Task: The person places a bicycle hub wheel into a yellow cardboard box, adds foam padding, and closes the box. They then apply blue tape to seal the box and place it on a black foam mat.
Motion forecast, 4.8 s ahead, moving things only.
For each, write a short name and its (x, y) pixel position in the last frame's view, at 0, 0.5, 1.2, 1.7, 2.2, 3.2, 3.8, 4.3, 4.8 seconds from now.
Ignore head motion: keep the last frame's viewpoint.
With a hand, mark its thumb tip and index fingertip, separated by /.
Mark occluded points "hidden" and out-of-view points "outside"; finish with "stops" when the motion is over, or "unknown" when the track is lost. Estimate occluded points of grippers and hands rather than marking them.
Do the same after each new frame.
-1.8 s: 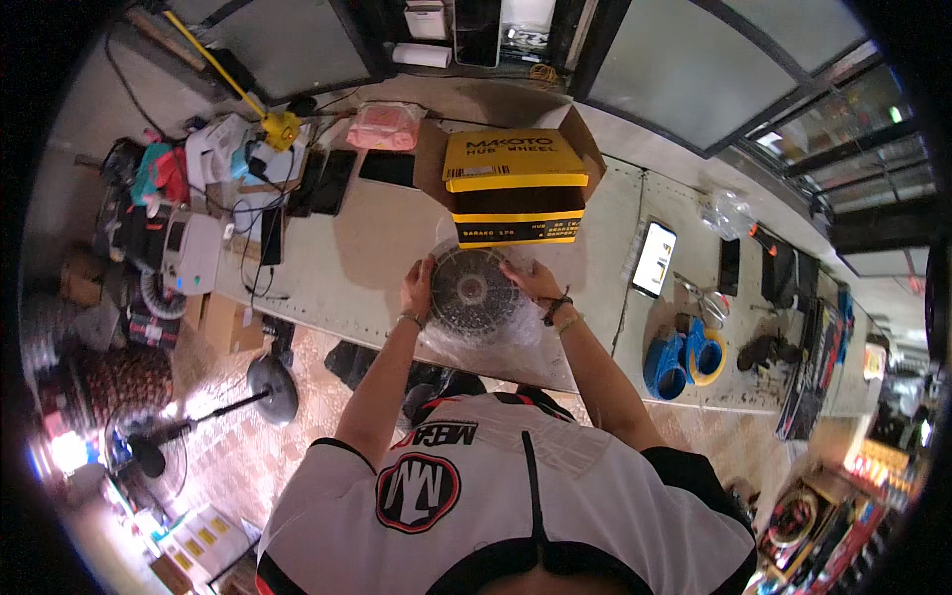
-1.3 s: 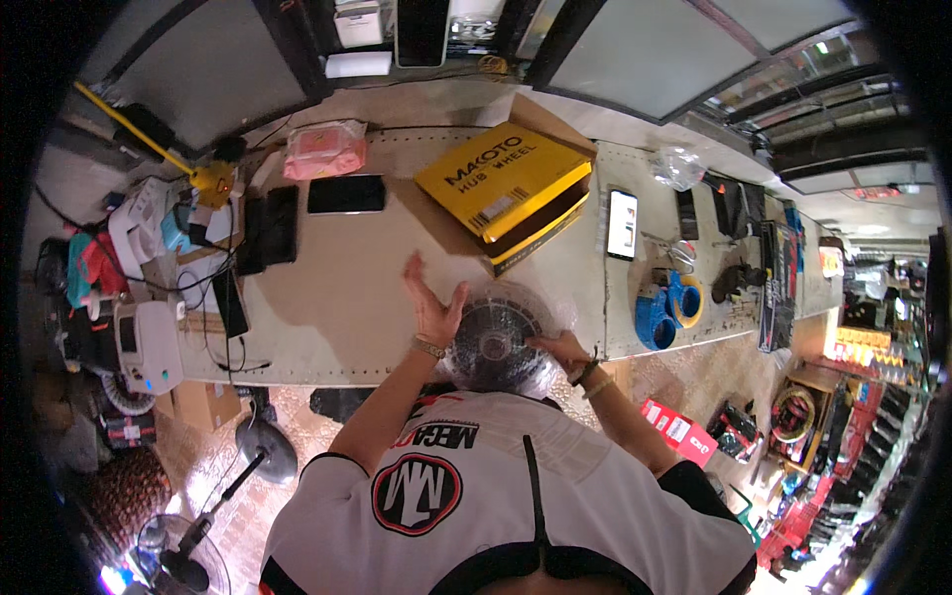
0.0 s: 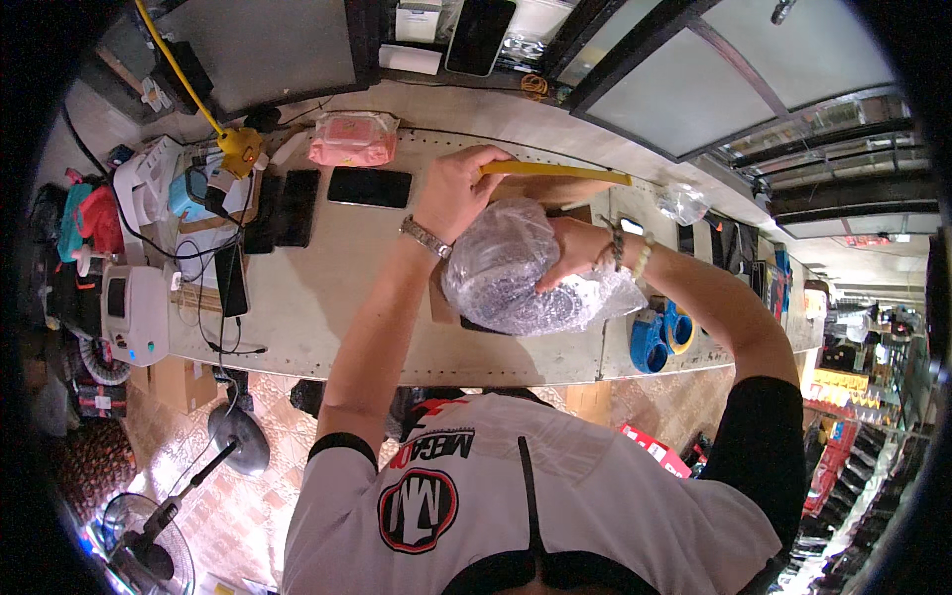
bubble-wrapped hub wheel: (513, 271) (516, 283) (501, 272) (518, 280) (517, 280) hidden (515, 309) stops
yellow Makoto cardboard box: (521, 245) (522, 264) (520, 266) (517, 271) (517, 271) (516, 273) (520, 278) (517, 274) (507, 259)
left hand: (502, 178)/(501, 160) (511, 177)/(513, 161) (506, 166)/(502, 158) (502, 268)/(503, 248) (506, 237)/(481, 210) (545, 308)/(553, 296) (564, 326)/(561, 313) (531, 324)/(538, 319) (455, 220)/(453, 194)
right hand: (539, 295)/(514, 237) (497, 259)/(527, 237) (500, 237)/(530, 226) (505, 281)/(553, 265) (511, 280)/(545, 272) (583, 285)/(586, 281) (568, 266)/(574, 263) (574, 302)/(577, 279) (529, 304)/(531, 296)

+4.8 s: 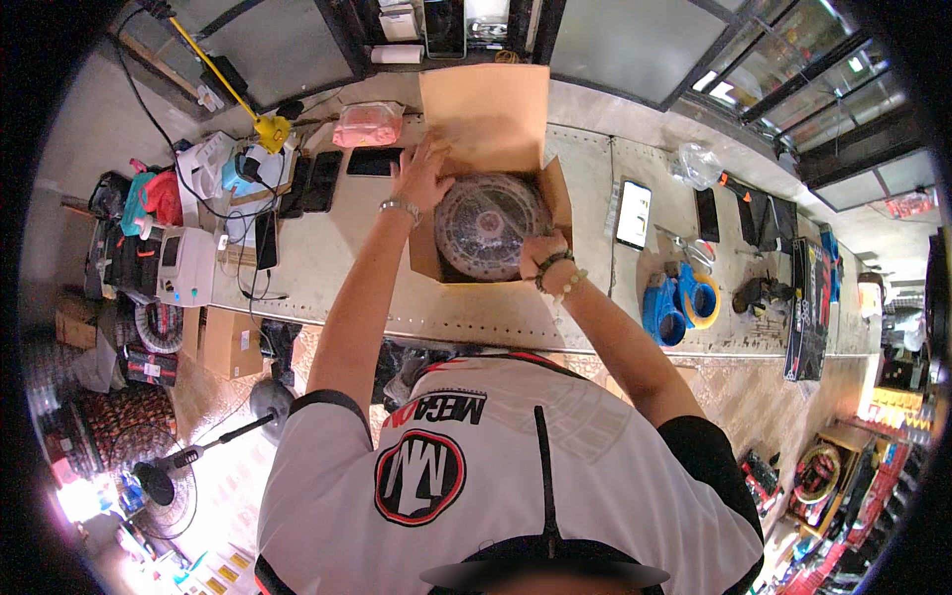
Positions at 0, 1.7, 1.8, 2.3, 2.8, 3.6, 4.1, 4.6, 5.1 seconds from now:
yellow Makoto cardboard box: (488, 208) (491, 224) (490, 228) (496, 210) (481, 239) stops
large crumpled black bubble wrap: (405, 366) (405, 366) (405, 366) (405, 366) (405, 366) (368, 372) (332, 381) (345, 392) (332, 430)
left hand: (443, 179)/(441, 156) (437, 229)/(431, 215) (430, 201)/(421, 188) (478, 233)/(445, 213) (424, 299)/(406, 288) (425, 458)/(396, 461) (378, 418)/(353, 422) (390, 417)/(388, 416) (348, 460)/(351, 469)
right hand: (526, 263)/(530, 257) (553, 237)/(565, 207) (566, 224)/(582, 195) (550, 238)/(558, 218) (566, 340)/(569, 347) (373, 380)/(361, 369) (415, 406)/(407, 400) (420, 404)/(416, 391) (361, 433)/(375, 428)

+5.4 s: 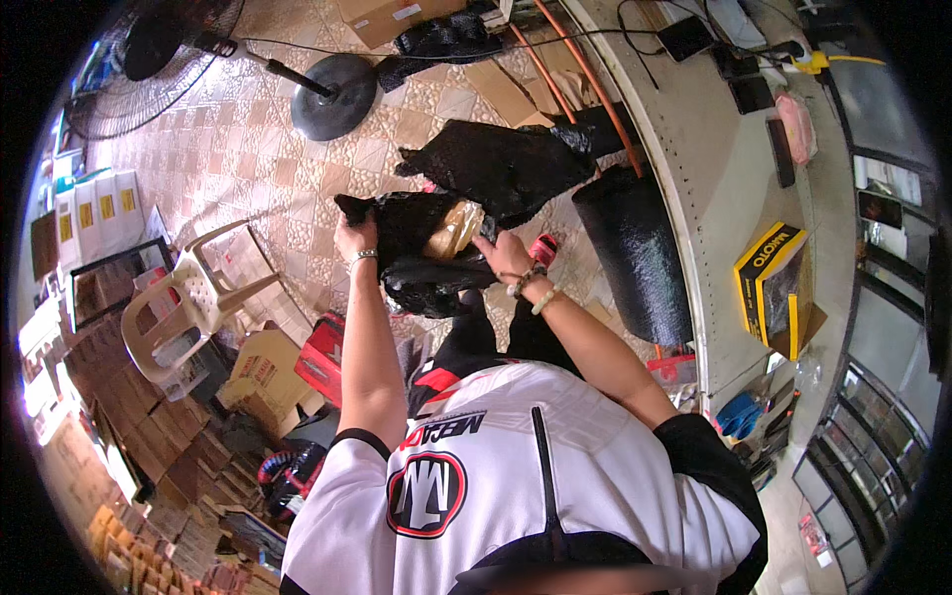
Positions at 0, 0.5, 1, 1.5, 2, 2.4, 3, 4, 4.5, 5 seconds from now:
large crumpled black bubble wrap: (454, 208) (447, 221) (459, 247) (456, 218) (429, 139) (476, 115) stops
small black padding sheet: (601, 129) (601, 129) (601, 129) (601, 129) (601, 129) (601, 129) (647, 265) (714, 354) (725, 359) (763, 419)
left hand: (371, 208)/(354, 214) (389, 238)/(363, 210) (426, 276)/(406, 249) (393, 231)/(396, 213) (354, 197)/(345, 190) (417, 241)/(411, 223) (608, 241)/(618, 220) (708, 359)/(719, 356) (733, 340)/(743, 336) (812, 260)/(826, 256)
right hand: (467, 238)/(488, 247) (441, 244)/(447, 233) (454, 260)/(465, 259) (435, 275)/(436, 261) (557, 178)/(565, 173) (563, 167)/(574, 163) (754, 318)/(770, 287) (695, 398)/(701, 399) (697, 367)/(732, 365) (765, 429)/(765, 413)

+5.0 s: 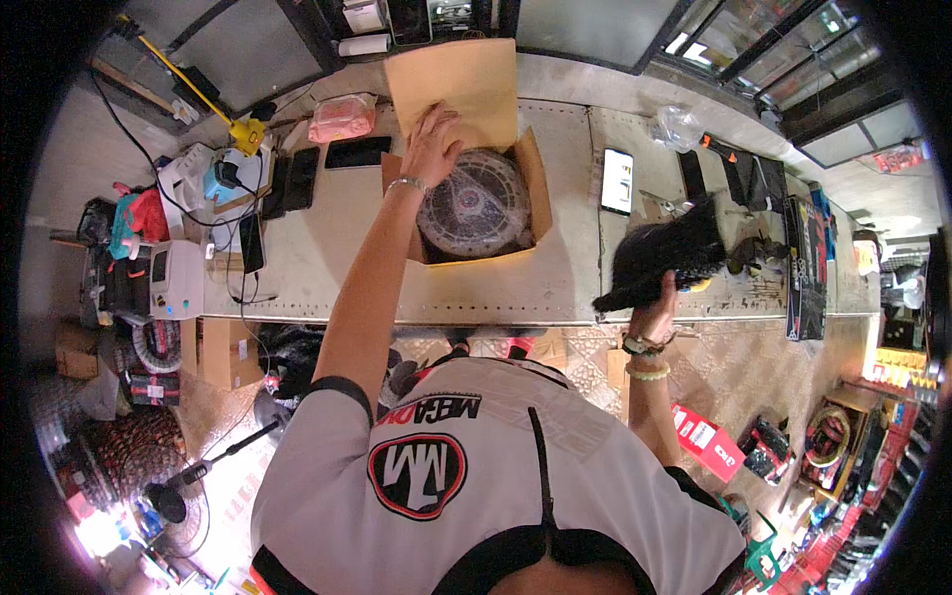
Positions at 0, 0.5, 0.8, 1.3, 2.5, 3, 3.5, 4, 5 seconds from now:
small black padding sheet: (665, 257) (486, 183) (485, 205) (479, 207) (470, 184) hidden hidden hidden hidden
left hand: (457, 143)/(455, 118) (443, 174)/(444, 155) (468, 196)/(453, 161) (470, 194)/(451, 154) (508, 259)/(502, 219) (466, 301)/(472, 278) (461, 264)/(468, 246) (475, 268)/(483, 243) (482, 253)/(488, 237)
right hand: (660, 276)/(650, 258) (464, 248)/(458, 211) (486, 178)/(497, 152) (482, 196)/(495, 158) (531, 115)/(526, 120) (529, 251)/(511, 228) (527, 252)/(512, 238) (524, 254)/(511, 243) (649, 270)/(678, 267)

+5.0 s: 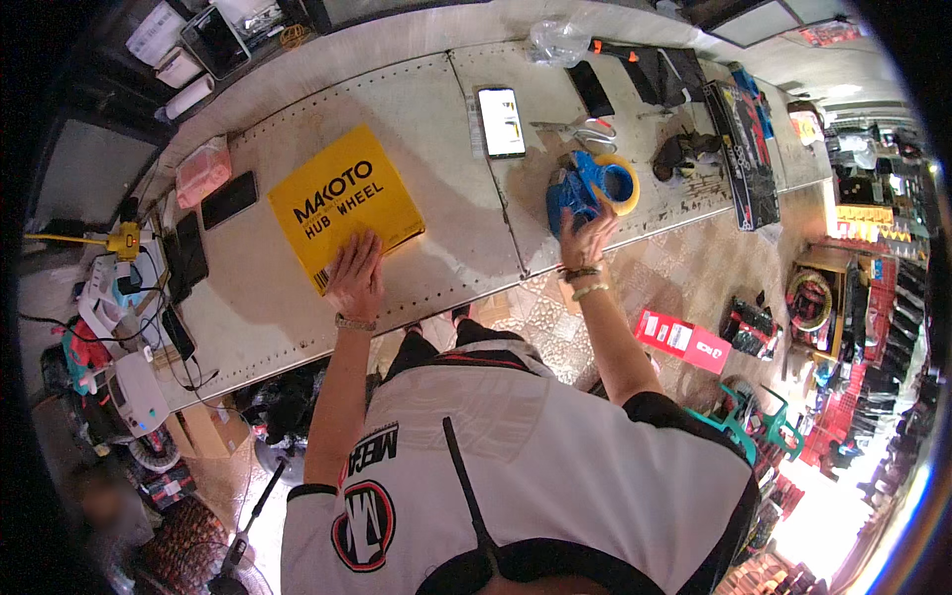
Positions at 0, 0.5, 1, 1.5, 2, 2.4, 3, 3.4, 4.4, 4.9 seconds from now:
blue tape dispenser with tape roll: (607, 183) (670, 181) (416, 336) (353, 265) (349, 244) (379, 282) (408, 299) (421, 321) (362, 199) (398, 167)
left hand: (376, 256)/(375, 239) (383, 262)/(377, 245) (398, 261)/(413, 272) (324, 132)/(331, 135) (343, 186)/(342, 151) (363, 271)/(338, 222) (387, 261)/(410, 237) (375, 271)/(400, 254) (253, 197)/(258, 195) (299, 175)/(282, 176)
right hand: (564, 207)/(597, 195) (684, 177)/(678, 171) (446, 392)/(458, 329) (367, 290)/(386, 281) (361, 246)/(374, 252) (389, 295)/(404, 292) (397, 294)/(433, 299) (428, 303)/(435, 310) (379, 211)/(395, 206) (421, 174)/(434, 178)

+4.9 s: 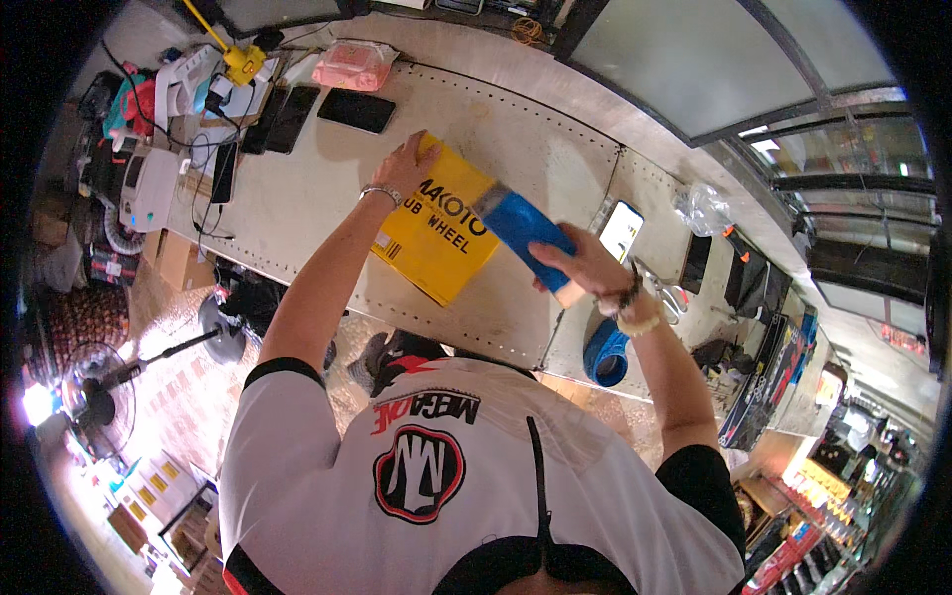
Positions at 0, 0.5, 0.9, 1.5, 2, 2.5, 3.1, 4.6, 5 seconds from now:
blue tape dispenser with tape roll: (530, 235) (531, 262) (556, 268) (482, 332) (456, 270) (496, 305) (580, 323) (533, 356) (523, 338)
left hand: (433, 146)/(417, 131) (445, 148)/(428, 126) (505, 244)/(499, 221) (400, 215)/(404, 209) (395, 179)/(387, 153) (410, 181)/(393, 160) (421, 140)/(429, 167) (476, 292)/(489, 297) (379, 259)/(418, 260)
right hand: (542, 256)/(543, 257) (517, 266)/(548, 273) (541, 278)/(578, 267) (494, 359)/(512, 329) (460, 277)/(475, 274) (491, 313)/(521, 311) (531, 284)/(544, 280) (543, 398)/(569, 364) (527, 371)/(550, 343)

